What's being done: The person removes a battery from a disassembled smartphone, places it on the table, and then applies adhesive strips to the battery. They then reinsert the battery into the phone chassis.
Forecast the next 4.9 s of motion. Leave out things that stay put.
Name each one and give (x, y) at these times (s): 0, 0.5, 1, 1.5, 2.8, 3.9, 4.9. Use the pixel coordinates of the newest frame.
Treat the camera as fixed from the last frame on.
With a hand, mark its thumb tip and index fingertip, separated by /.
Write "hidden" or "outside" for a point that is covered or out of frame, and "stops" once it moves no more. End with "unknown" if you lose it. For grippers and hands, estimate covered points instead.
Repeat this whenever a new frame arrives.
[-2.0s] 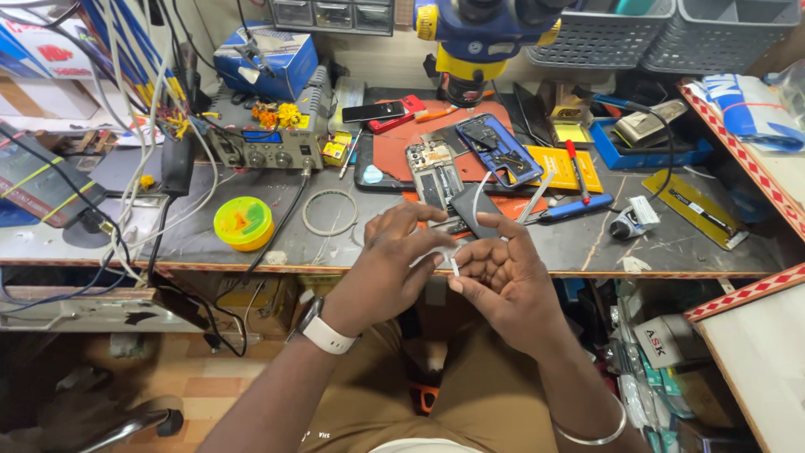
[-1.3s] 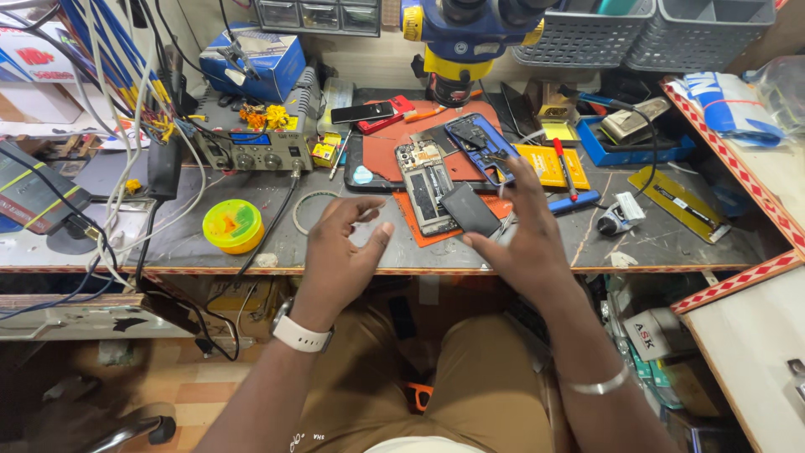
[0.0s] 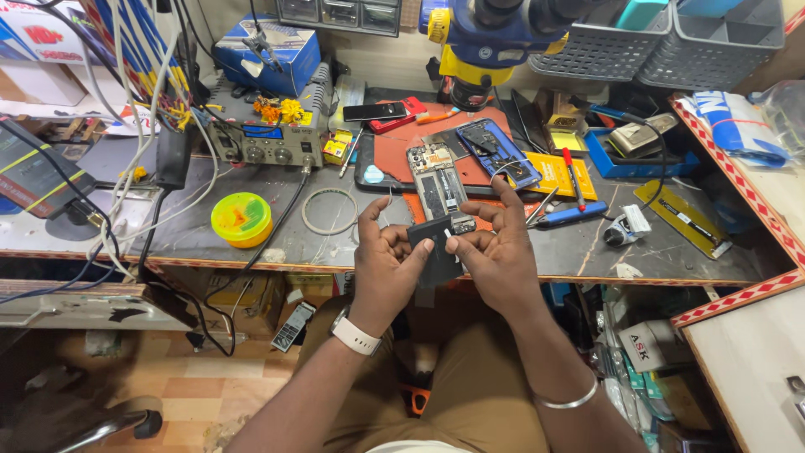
black phone battery: (435, 250) (434, 249) (431, 250) (423, 237) (416, 231) (424, 261) (438, 310)
thin adhesive strip: (450, 244) (449, 242) (453, 252) (434, 227) (414, 228) (419, 260) (437, 307)
thin adhesive strip: (507, 166) (511, 169) (516, 181) (521, 193) (430, 223) (439, 254) (455, 319)
thin adhesive strip: (390, 196) (392, 191) (375, 192) (359, 193) hidden hidden hidden
left hand: (427, 244)/(389, 199) (429, 246)/(389, 199) (426, 250)/(387, 205) (408, 233)/(364, 196) (411, 242)/(373, 201) (407, 255)/(380, 204) (429, 301)/(388, 221)
right hand: (455, 243)/(498, 180) (451, 233)/(494, 182) (444, 230)/(490, 195) (458, 259)/(508, 210) (427, 230)/(441, 243) (451, 246)/(472, 217) (459, 299)/(474, 242)

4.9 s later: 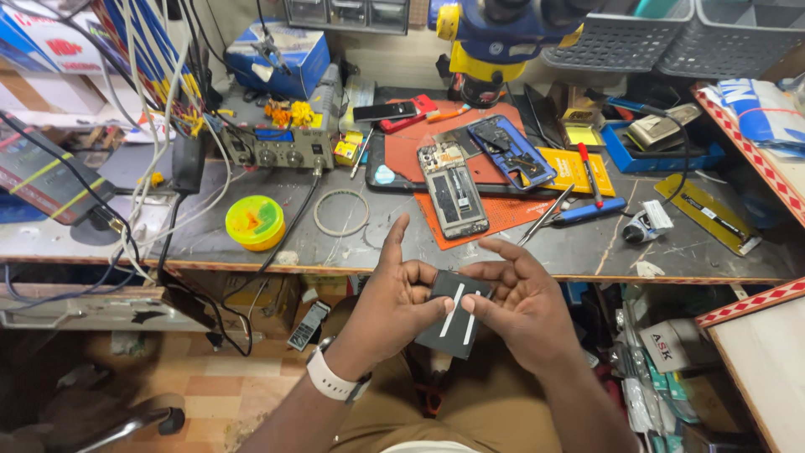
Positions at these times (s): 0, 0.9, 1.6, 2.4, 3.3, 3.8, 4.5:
black phone battery: (453, 313) (450, 273) (456, 274) (438, 229) (415, 202) stops
thin adhesive strip: (452, 310) (451, 285) (463, 269) (437, 220) (416, 198) stops
thin adhesive strip: (470, 322) (460, 300) (468, 285) (454, 227) (428, 192) stops
thin adhesive strip: hidden (460, 270) (453, 263) (421, 222) (406, 202) stops
left hand: (443, 304)/(400, 222) (448, 295)/(454, 272) (443, 297)/(449, 268) (440, 238)/(436, 219) (374, 181)/(423, 175) (378, 181)/(423, 174) (382, 176)/(427, 181)
right hand: (474, 301)/(488, 243) (462, 276)/(465, 265) (447, 279)/(492, 237) (465, 225)/(473, 207) (420, 222)/(424, 210) stops

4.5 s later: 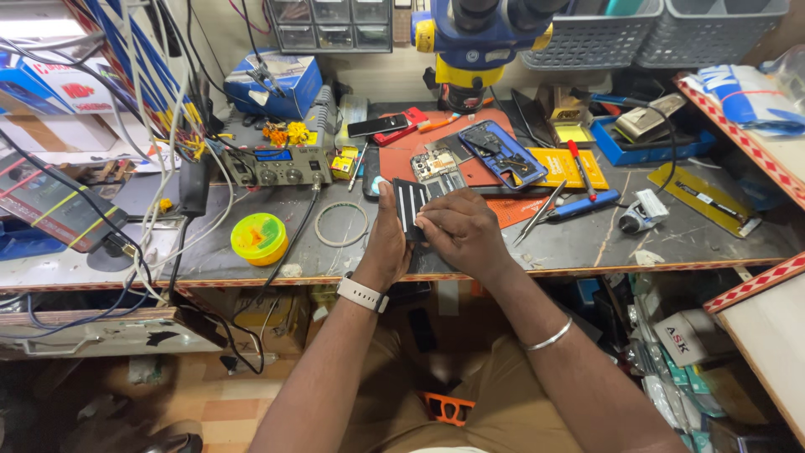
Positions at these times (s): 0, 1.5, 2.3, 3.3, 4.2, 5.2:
right hand: (419, 224)/(422, 219) (438, 212)/(437, 201) (429, 225)/(432, 216) (434, 226)/(433, 217) (445, 209)/(447, 197) (421, 228)/(424, 221)

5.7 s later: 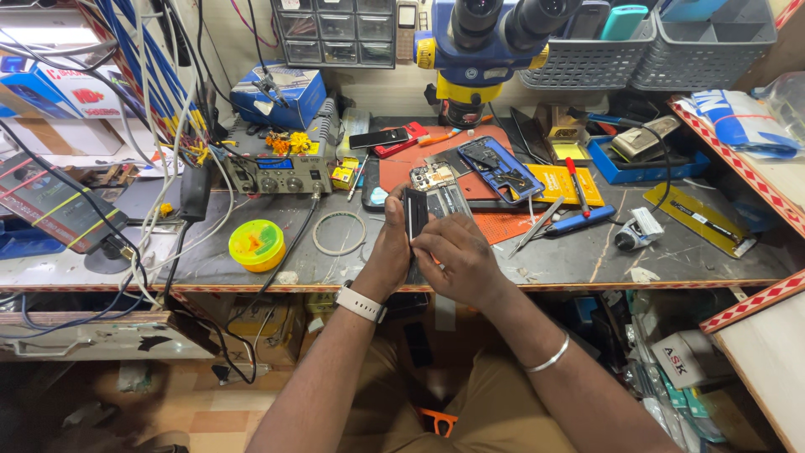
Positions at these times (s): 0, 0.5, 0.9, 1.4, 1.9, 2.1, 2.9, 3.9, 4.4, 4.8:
black phone battery: (415, 218) (414, 218) (418, 226) (423, 227) (426, 232) (425, 231) (428, 233) (424, 231) (430, 228) (406, 219)
thin adhesive strip: (410, 219) (408, 221) (413, 226) (417, 227) (420, 222) (421, 219) (425, 221) (418, 229) (403, 223) (392, 218)
left hand: (386, 202)/(417, 184) (381, 199)/(414, 186) (390, 202)/(433, 191) (400, 206)/(438, 194) (408, 215)/(438, 195) (407, 214)/(439, 196) (413, 219)/(441, 198) (401, 215)/(440, 197) (415, 223)/(440, 200) (358, 196)/(412, 187)
right hand: (417, 250)/(418, 244) (424, 259)/(415, 250) (421, 218)/(426, 205) (423, 220)/(426, 212) (425, 222)/(428, 217) (424, 221)/(429, 217) (427, 224)/(427, 218) (428, 222)/(431, 216) (437, 216)/(445, 218) (520, 283)/(525, 275)

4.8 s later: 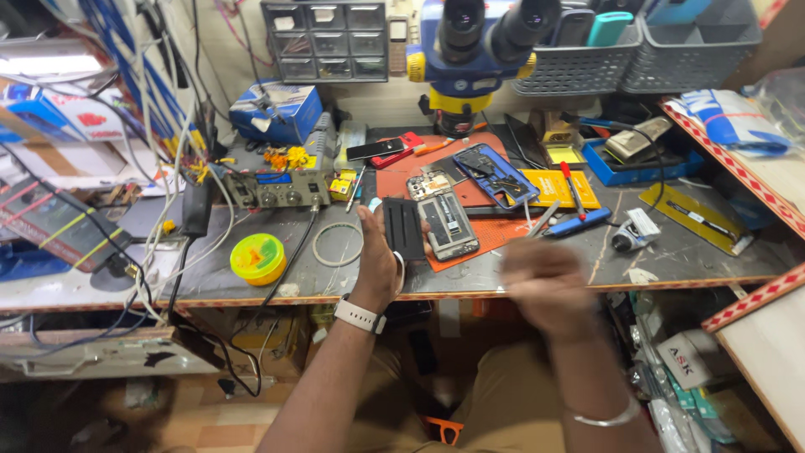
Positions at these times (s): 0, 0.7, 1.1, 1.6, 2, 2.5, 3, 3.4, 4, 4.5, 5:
black phone battery: (404, 229) (406, 229) (407, 229) (419, 228) (439, 233) (504, 219) (484, 227) (483, 216) (467, 211) (430, 222) (431, 223)
open smartphone chassis: (443, 216) (443, 216) (443, 216) (443, 216) (443, 216) (442, 213) (432, 209) (416, 203) (409, 204) (423, 209) (425, 211)
thin adhesive strip: (402, 226) (406, 227) (407, 227) (419, 225) (437, 230) hidden hidden hidden hidden hidden hidden
thin adhesive strip: (415, 228) (419, 227) (426, 224) (435, 222) (453, 225) hidden hidden hidden hidden hidden hidden
thin adhesive strip: (390, 229) (393, 227) (395, 229) (404, 227) (422, 235) hidden hidden hidden hidden hidden hidden
left hand: (356, 208)/(409, 198) (365, 212)/(409, 211) (366, 211)/(409, 207) (375, 209)/(417, 210) (381, 212)/(434, 222) (431, 211)/(405, 211) (428, 211)/(424, 204) (407, 211)/(413, 197) (390, 205)/(402, 189) (400, 206)/(419, 191) (403, 207)/(422, 192)
right hand: (519, 290)/(523, 282) (419, 289)/(422, 279) (412, 288)/(420, 286) (445, 242)/(451, 241) (463, 240)/(449, 240) (495, 244)/(507, 226) (501, 238)/(508, 212) (500, 225)/(499, 216) (484, 220)/(483, 204) (448, 223)/(447, 211) (445, 224)/(449, 215)

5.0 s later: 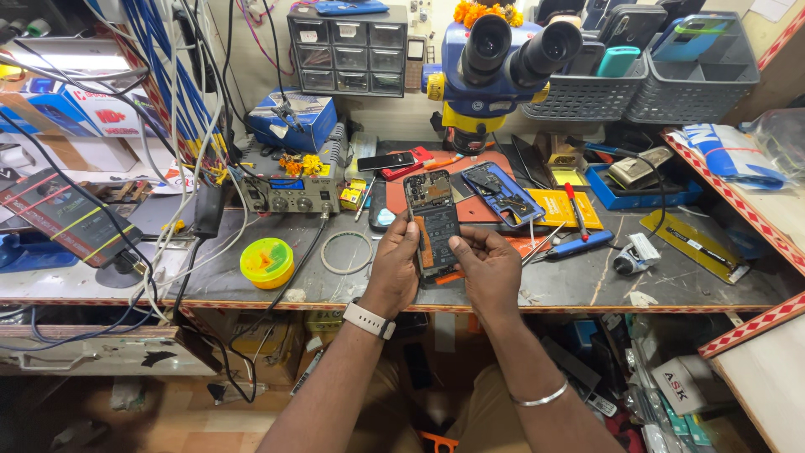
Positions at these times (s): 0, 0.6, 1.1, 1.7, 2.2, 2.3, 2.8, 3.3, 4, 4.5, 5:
black phone battery: (439, 238) (438, 239) (435, 237) (442, 244) (446, 250) (446, 249) (453, 252) (455, 261) (447, 277) stops
open smartphone chassis: (435, 226) (435, 226) (432, 227) (438, 235) (441, 236) (443, 235) (447, 239) (453, 248) (444, 264) stops
left hand: (413, 221)/(432, 207) (417, 224)/(434, 210) (419, 228)/(430, 214) (426, 231)/(434, 217) (428, 233)/(439, 222) (429, 234)/(440, 221) (436, 238)/(447, 224) (438, 239)/(451, 236) (426, 227)/(443, 237) (429, 225)/(444, 236) (431, 235)/(418, 215)
right hand: (453, 240)/(456, 231) (450, 242)/(458, 231) (448, 240)/(451, 231) (450, 245)/(454, 240) (456, 221)/(454, 212) (455, 219)/(453, 213) (463, 217)/(461, 216) (462, 205)/(462, 200) (462, 219)/(457, 220) (461, 222)/(457, 226) (466, 226)/(466, 229)

